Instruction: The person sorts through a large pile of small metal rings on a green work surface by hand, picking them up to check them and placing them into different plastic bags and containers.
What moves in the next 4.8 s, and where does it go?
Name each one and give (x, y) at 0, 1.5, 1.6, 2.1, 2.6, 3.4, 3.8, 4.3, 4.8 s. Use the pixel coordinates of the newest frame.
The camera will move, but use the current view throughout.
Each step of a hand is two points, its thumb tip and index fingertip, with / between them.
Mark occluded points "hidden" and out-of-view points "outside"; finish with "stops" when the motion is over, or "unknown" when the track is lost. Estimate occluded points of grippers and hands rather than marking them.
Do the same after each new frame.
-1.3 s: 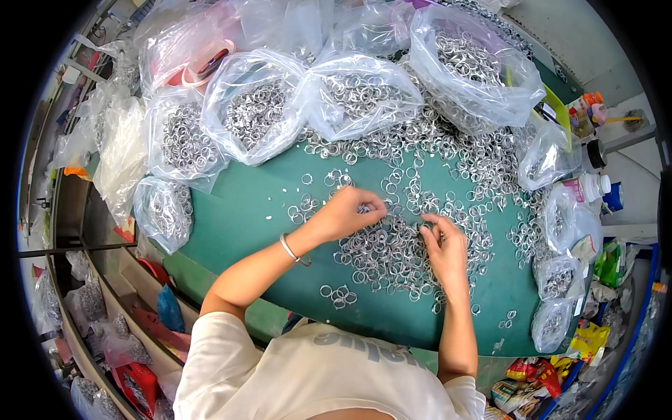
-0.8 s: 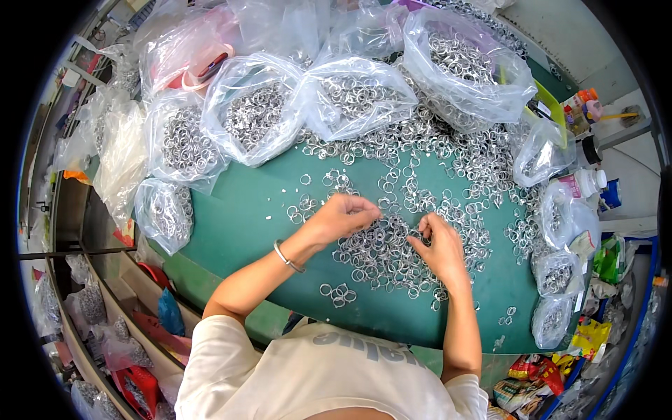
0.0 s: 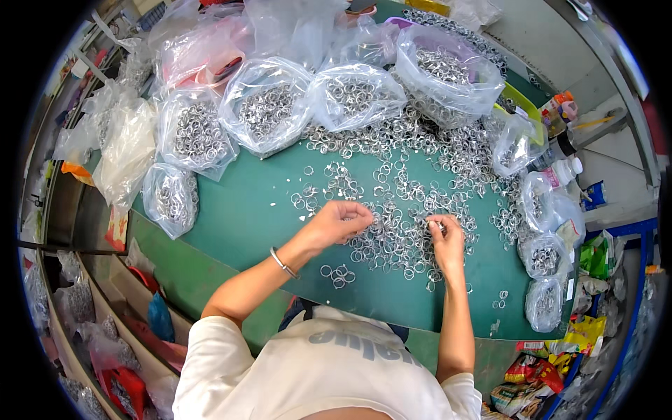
handful of silver rings: (350, 217) (380, 243) (380, 239) (379, 244) (378, 262) hidden hidden (371, 273) hidden
small handful of silver rings: (438, 227) (416, 248) (416, 248) (418, 253) (424, 258) (420, 273) (433, 287) (424, 286) (426, 285)
left hand: (371, 221)/(371, 223) (397, 243)/(402, 219) (397, 242)/(404, 223) (400, 246)/(402, 236) (400, 256)/(406, 248) (395, 273)/(408, 267) (396, 279)/(405, 273) (392, 275)/(401, 262) (387, 277)/(406, 269)
right hand: (430, 226)/(429, 219) (421, 237)/(418, 232) (419, 240)/(415, 233) (416, 248)/(412, 234) (419, 259)/(415, 241) (423, 270)/(417, 253) (408, 279)/(424, 262) (403, 281)/(412, 263) (405, 281)/(412, 264)

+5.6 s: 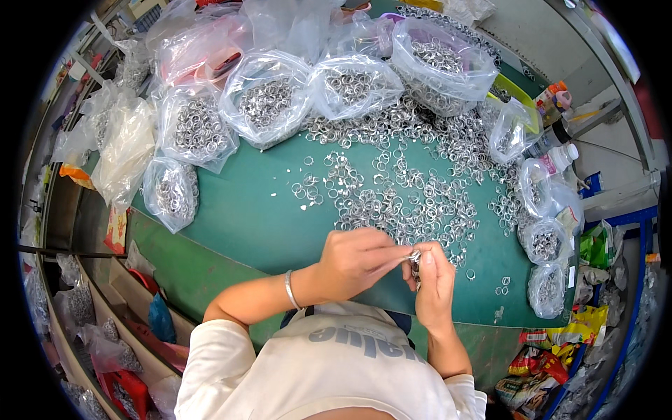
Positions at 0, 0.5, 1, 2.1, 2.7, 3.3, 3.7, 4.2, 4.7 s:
handful of silver rings: hidden (372, 264) (371, 259) (340, 211) (352, 197) (362, 184) (358, 210) (357, 212) (379, 245)
small handful of silver rings: (416, 268) (416, 255) (408, 267) hidden (444, 228) (441, 218) (422, 233) (419, 251) (418, 246)
left hand: (397, 257)/(410, 247) (394, 257)/(405, 246) (394, 270)/(397, 263) (354, 207)/(354, 199) (359, 201)/(359, 198) (368, 184)/(367, 180) (374, 201)/(379, 204) (365, 215)/(368, 205) (375, 225)/(389, 221)
right hand: (421, 251)/(406, 257) (407, 255)/(411, 256) (404, 268)/(413, 275) (390, 195)/(397, 191) (446, 209)/(440, 215) (430, 213)/(434, 210) (423, 208)/(410, 216) (418, 227)/(409, 237) (440, 235)/(425, 228)

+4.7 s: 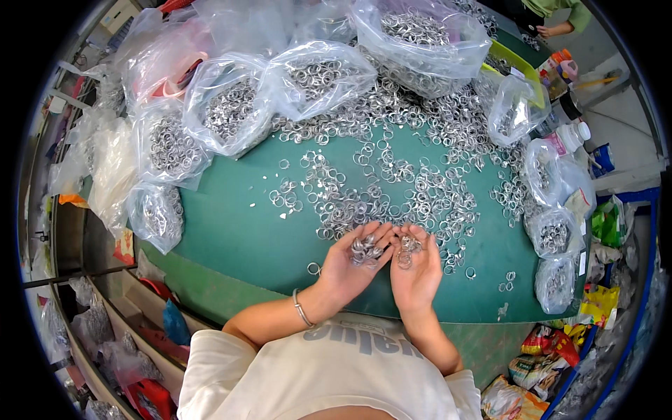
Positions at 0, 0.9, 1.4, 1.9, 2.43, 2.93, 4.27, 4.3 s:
handful of silver rings: (365, 250) (365, 244) (368, 235) (364, 227) (365, 226) (372, 228) (362, 223) (361, 223)
small handful of silver rings: (407, 250) (399, 232) (393, 223) (397, 221) (404, 225) (405, 225) hidden hidden
left hand: (359, 228)/(374, 223) (350, 216)/(382, 207) (355, 215)/(381, 202) (356, 208)/(378, 197) (356, 205)/(378, 196) (363, 209)/(382, 199) (346, 206)/(370, 191) (346, 206)/(370, 191)
right hand: (433, 235)/(414, 231) (361, 271)/(383, 226) (381, 235)/(395, 206) (399, 219)/(403, 209) (413, 206)/(406, 194) (404, 218)/(409, 206) (369, 246)/(374, 230) (368, 248)/(373, 230)

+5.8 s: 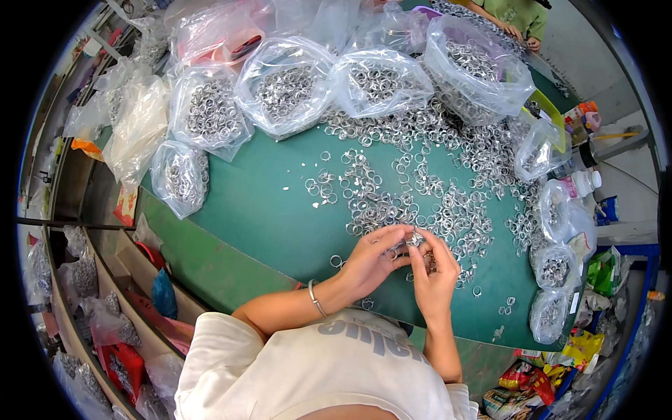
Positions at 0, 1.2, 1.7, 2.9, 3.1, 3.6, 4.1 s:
handful of silver rings: (397, 250) (351, 249) (318, 242) (446, 248) (501, 244) hidden hidden
small handful of silver rings: (426, 257) (371, 301) (339, 177) hidden hidden hidden hidden
small clear bag of rings: (553, 269) (553, 269) (553, 269) (553, 269) (553, 269) (553, 269) (554, 254)
left hand: (395, 231)/(408, 225) (357, 228)/(361, 236) (311, 219)/(328, 218) (458, 228)/(466, 240) (516, 227)/(518, 239) (552, 260)/(563, 246) (552, 224)/(553, 221)
right hand: (410, 248)/(418, 230) (362, 304)/(370, 291) (339, 157)/(327, 153) (461, 294)/(466, 287) (458, 293)/(465, 287) (526, 298)/(523, 296) (560, 274)/(553, 277)

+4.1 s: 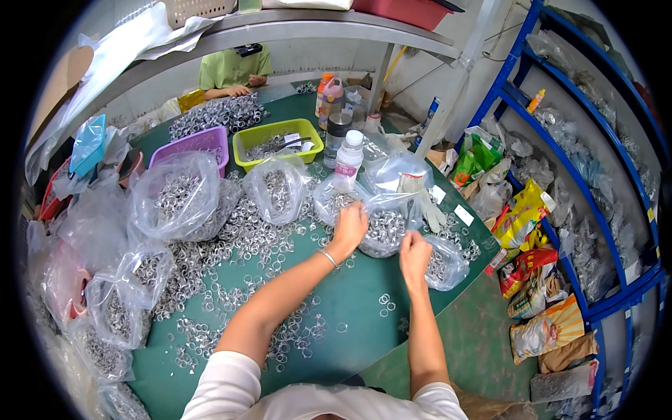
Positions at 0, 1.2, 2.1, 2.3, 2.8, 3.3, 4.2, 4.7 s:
small cluster of silver rings: (386, 306) (383, 306) (358, 398) (362, 387) (371, 358) (381, 324) (406, 302) hidden
left hand: (360, 209)/(361, 206) (349, 386)/(354, 375) (370, 379)/(373, 395) (361, 353)/(370, 351) (317, 377)/(328, 374) (321, 370)/(332, 362) (256, 395)/(259, 389) (252, 400)/(225, 387)
right hand: (408, 231)/(407, 238) (380, 318)/(379, 300) (379, 365)/(374, 358) (378, 345)/(356, 340) (324, 355)/(319, 348) (389, 311)/(383, 307) (423, 289)/(398, 284) (450, 249)/(458, 232)

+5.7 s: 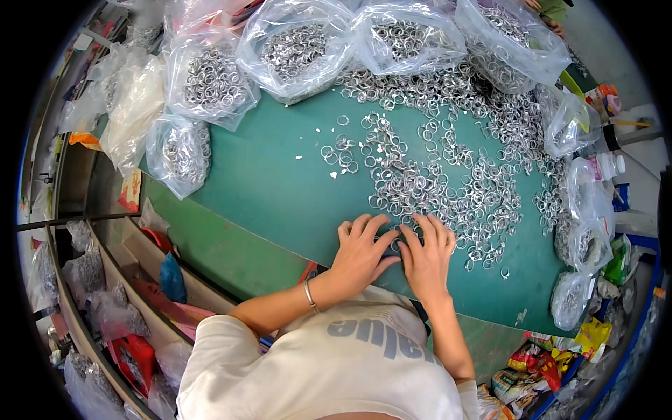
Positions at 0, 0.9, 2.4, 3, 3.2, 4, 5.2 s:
silver ring: hidden hidden hidden hidden (424, 186) (419, 219) hidden
left hand: (388, 253)/(395, 234) (340, 193)/(344, 176) (399, 250)/(404, 235) (387, 205)/(398, 183) (380, 191)/(393, 178) (398, 227)/(408, 201) (389, 192)/(393, 181)
right hand: (404, 245)/(406, 230) (406, 235)/(409, 221) (411, 235)/(407, 229) (414, 212)/(417, 202) (424, 195)/(427, 189) (416, 231)/(419, 208) (409, 186)/(414, 178)

